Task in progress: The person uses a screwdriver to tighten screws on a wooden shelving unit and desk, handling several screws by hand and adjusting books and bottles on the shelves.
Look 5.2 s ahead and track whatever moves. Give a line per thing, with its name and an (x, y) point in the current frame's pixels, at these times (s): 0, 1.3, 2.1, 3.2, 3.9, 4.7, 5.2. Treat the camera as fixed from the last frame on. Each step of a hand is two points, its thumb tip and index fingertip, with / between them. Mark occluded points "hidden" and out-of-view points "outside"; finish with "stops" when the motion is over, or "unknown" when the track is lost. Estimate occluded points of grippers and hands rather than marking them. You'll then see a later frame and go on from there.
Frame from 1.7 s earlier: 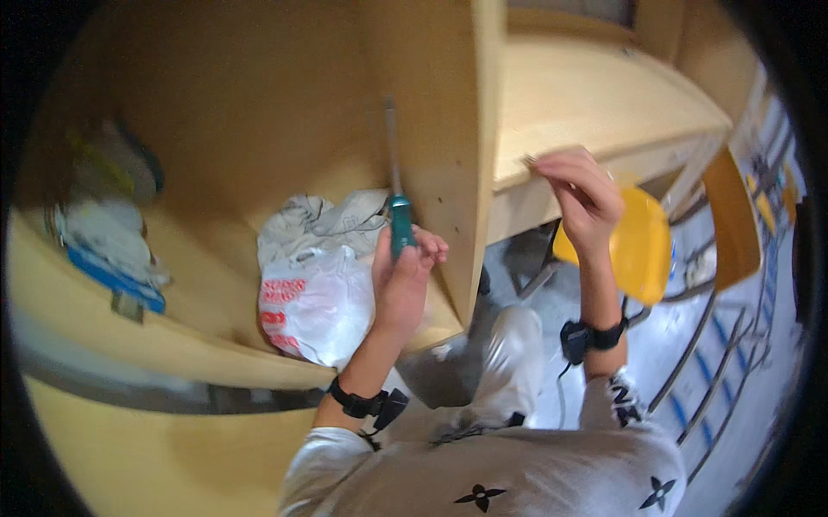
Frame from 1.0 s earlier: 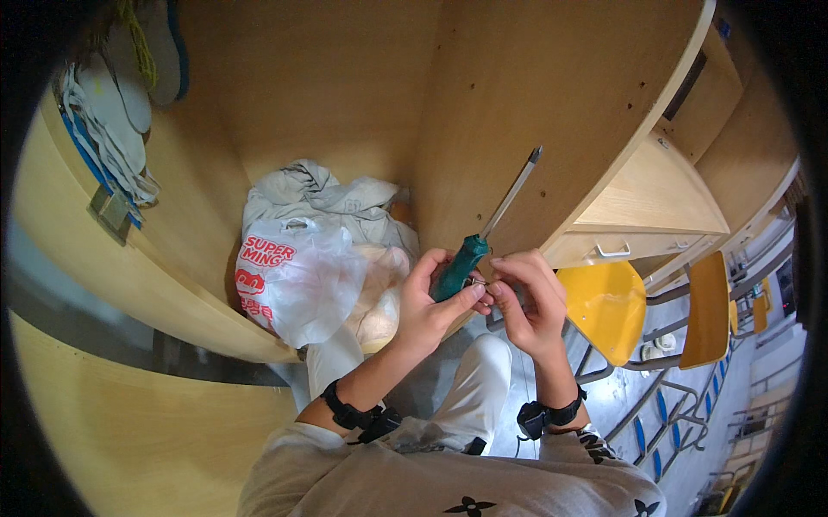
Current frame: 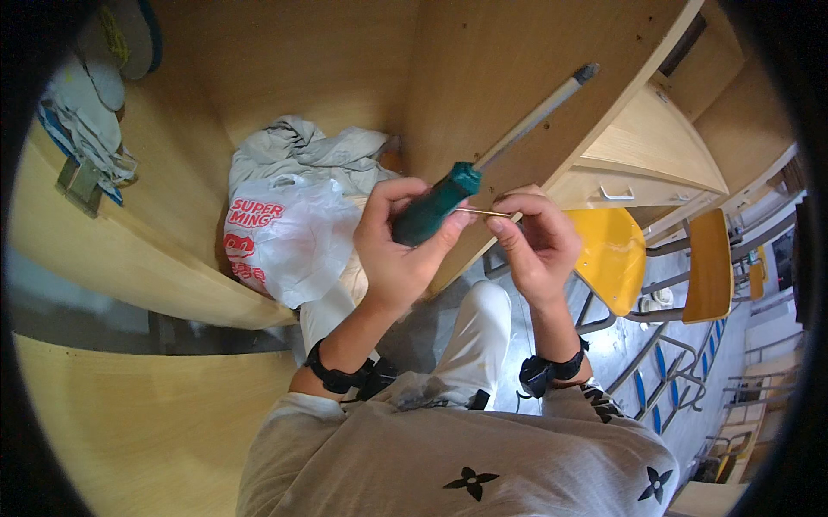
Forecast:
green-handled screwdriver: (475, 168) (528, 142) (530, 188) (463, 163) (416, 132) (452, 145) (493, 158)
long brass screw: (484, 212) (537, 123) (540, 124) (541, 124) stops
left hand: (457, 215)/(425, 191) (514, 159)/(498, 140) (499, 179)/(501, 169) (419, 156)/(431, 146) (355, 141)/(362, 124) (363, 167)/(392, 134) (428, 208)/(455, 189)
right hand: (494, 221)/(502, 207) (531, 231)/(534, 224) (574, 156)/(559, 171) (525, 180)/(510, 194) stops

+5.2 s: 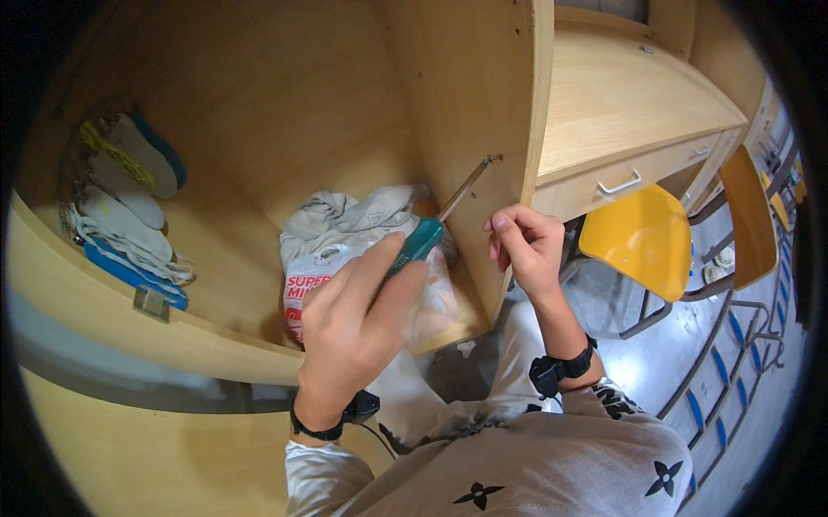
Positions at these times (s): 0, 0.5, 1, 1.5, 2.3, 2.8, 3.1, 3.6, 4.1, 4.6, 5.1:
green-handled screwdriver: (439, 221) (424, 209) (403, 197) stops
left hand: (396, 279)/(408, 261) (383, 257)/(395, 252) (342, 194)/(353, 207) (324, 228)/(336, 219) (314, 231)/(322, 214) (341, 238)/(319, 211) (339, 229)/(325, 209) (308, 211)/(332, 203) (330, 226)/(339, 209) (350, 235)/(344, 211) (334, 216)/(340, 206)
right hand: (501, 215)/(490, 230) (498, 217)/(489, 233) (408, 212)/(398, 177) (384, 216)/(375, 189) (366, 215)/(364, 207) (367, 205)/(364, 190) (378, 201)/(370, 180) (387, 203)/(378, 183) (386, 201)/(378, 179) (375, 206)/(369, 190) (379, 200)/(377, 179)

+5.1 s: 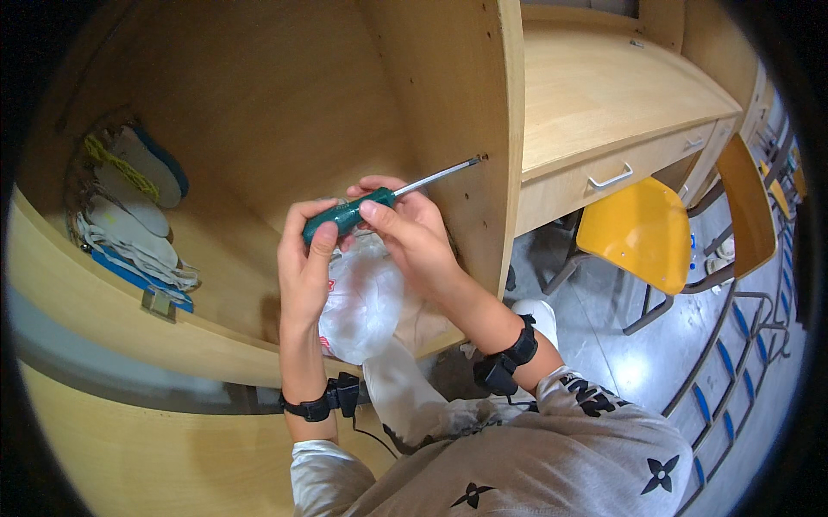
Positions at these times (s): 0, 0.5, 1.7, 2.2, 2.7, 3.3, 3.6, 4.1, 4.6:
green-handled screwdriver: (393, 194) (397, 194) (394, 195) (389, 191) (396, 182) (394, 184) (401, 193) (421, 211) (398, 188)
left hand: (331, 218)/(337, 209) (332, 209)/(343, 207) (356, 221)/(363, 195) (364, 210)/(356, 189) (353, 172)/(360, 209) (357, 163)/(371, 191) (385, 211)/(366, 200) (418, 215)/(400, 261) (396, 207)/(361, 205)
right hand: (373, 202)/(371, 182) (376, 207)/(375, 193) (552, 117)/(551, 117) (549, 121)/(547, 120) (473, 53)/outside (475, 67)/(471, 43) (483, 77)/(476, 48) stops

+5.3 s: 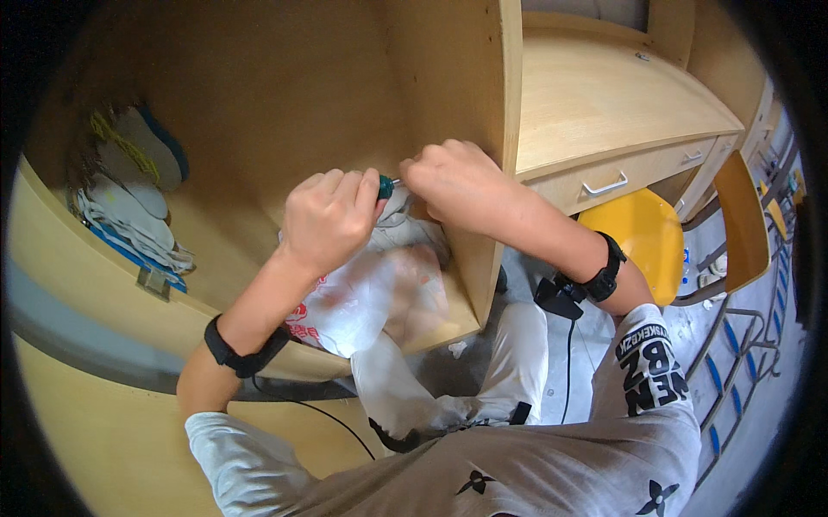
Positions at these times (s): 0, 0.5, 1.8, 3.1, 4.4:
green-handled screwdriver: (393, 185) (389, 181) (399, 194) (353, 197) (395, 194)
left hand: (378, 199)/(375, 173) (318, 189)/(329, 218) (362, 204)/(361, 234) (341, 211)/(326, 205) (376, 192)/(371, 218)
right hand: (435, 190)/(424, 180) (436, 190)/(425, 177) (460, 213)/(440, 194) (565, 173)/(544, 124) (531, 175)/(545, 135)

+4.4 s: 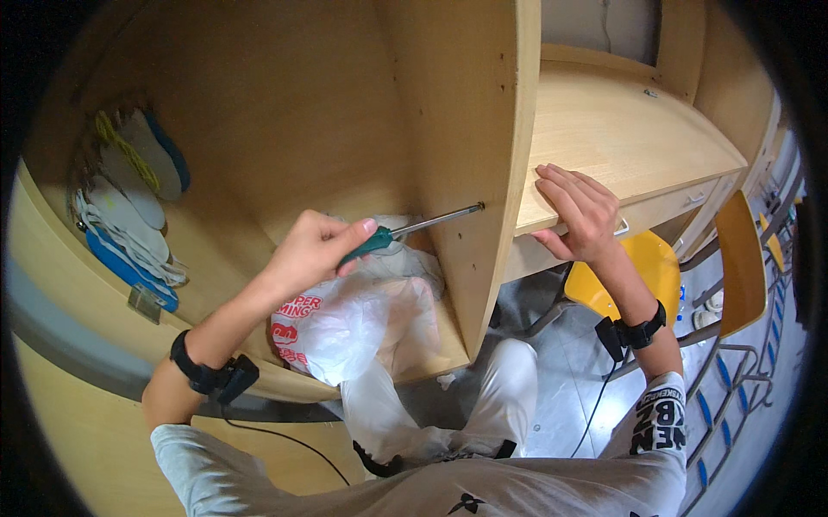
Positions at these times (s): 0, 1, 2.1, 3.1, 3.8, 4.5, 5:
left hand: (372, 232)/(365, 256) (376, 250)/(364, 233) (373, 226)/(348, 241) (350, 214)/(360, 214) (346, 203)/(369, 236) (373, 235)/(376, 243) (385, 237)/(377, 258)

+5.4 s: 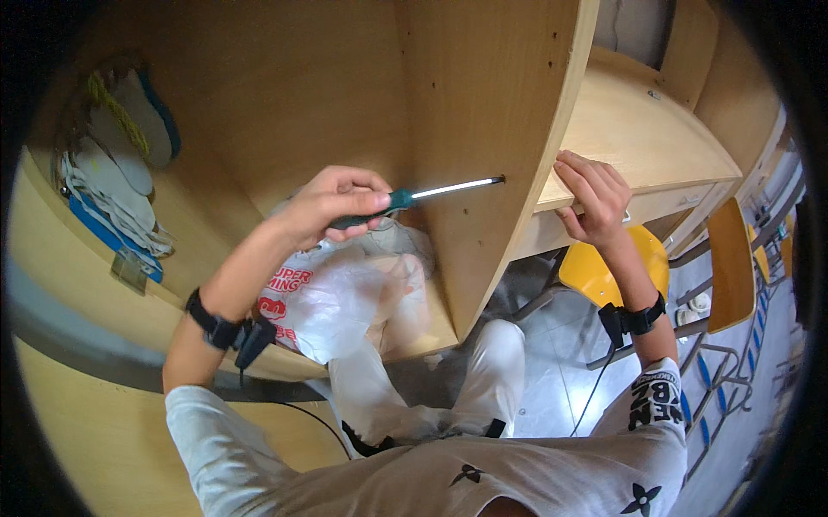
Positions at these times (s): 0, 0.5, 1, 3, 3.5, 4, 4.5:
green-handled screwdriver: (411, 196) (408, 195) (408, 213) (454, 328) (443, 331) (394, 294) (350, 259)
long brass screw: (502, 178) (500, 179) (500, 181) hidden (516, 112) stops
white plastic bag with red print: (317, 300) (317, 300) (317, 300) (317, 300) (317, 300) (317, 300) (291, 238)
peach cloth: (399, 295) (399, 295) (399, 295) (399, 295) (399, 295) (397, 252) (330, 242)
left hand: (392, 194)/(384, 212) (398, 212)/(373, 198) (405, 220)/(392, 239) (451, 331)/(446, 329) (436, 335)/(432, 331) (405, 308)/(403, 306) (353, 262)/(348, 260)

